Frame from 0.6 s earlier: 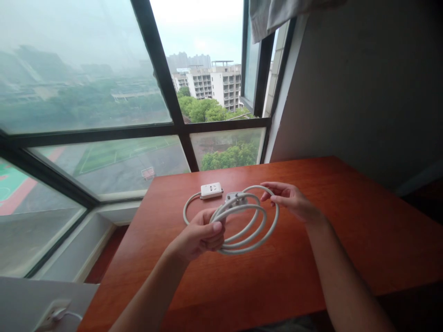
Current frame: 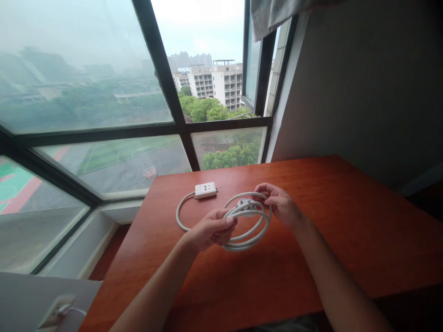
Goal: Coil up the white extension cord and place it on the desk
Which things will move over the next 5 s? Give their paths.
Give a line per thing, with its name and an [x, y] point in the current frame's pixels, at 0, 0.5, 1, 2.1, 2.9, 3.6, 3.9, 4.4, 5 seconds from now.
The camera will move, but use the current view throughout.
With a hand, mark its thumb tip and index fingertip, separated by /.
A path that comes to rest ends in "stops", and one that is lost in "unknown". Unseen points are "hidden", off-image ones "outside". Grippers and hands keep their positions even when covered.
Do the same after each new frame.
white extension cord: [244, 219] [244, 220] [244, 225] [249, 219] [246, 219] [245, 221] [237, 198] [211, 151] [198, 147]
left hand: [233, 221]/[228, 227] [230, 216]/[226, 226] [238, 217]/[236, 224] [245, 216]/[238, 213] [242, 208]/[240, 213] [240, 207]/[231, 216] [222, 185]/[218, 198] [194, 133]/[198, 151] [196, 137]/[189, 150]
right hand: [264, 204]/[257, 193] [259, 199]/[251, 193] [244, 221]/[238, 202] [252, 209]/[248, 196] [251, 206]/[248, 193] [248, 200]/[246, 197] [265, 183]/[253, 184] [218, 225]/[214, 231] [240, 206]/[236, 199]

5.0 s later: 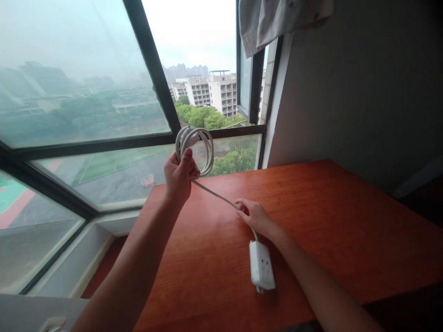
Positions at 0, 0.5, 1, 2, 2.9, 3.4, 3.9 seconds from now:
white extension cord: [196, 157] [174, 170] [190, 183] [232, 216] [234, 218] [238, 221] [235, 216]
left hand: [193, 148]/[187, 161] [156, 158]/[158, 170] [176, 174]/[176, 184] [213, 208]/[213, 216] [227, 203]/[226, 209] [226, 203]/[228, 209] unknown
right hand: [238, 213]/[234, 206] [243, 222]/[235, 221] [252, 195]/[249, 197] [249, 207]/[243, 196] [256, 213]/[246, 206] [257, 210]/[249, 201] [246, 208]/[249, 194]

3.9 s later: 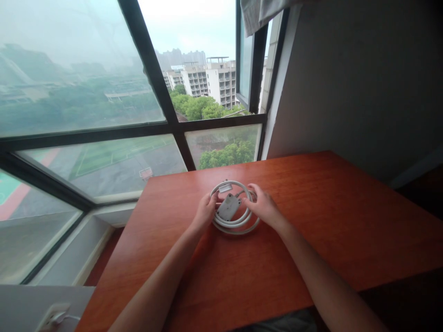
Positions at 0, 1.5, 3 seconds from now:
white extension cord: [233, 207] [242, 206] [284, 194]
right hand: [245, 199]/[247, 186] [255, 193]/[252, 181] [291, 182]/[289, 179]

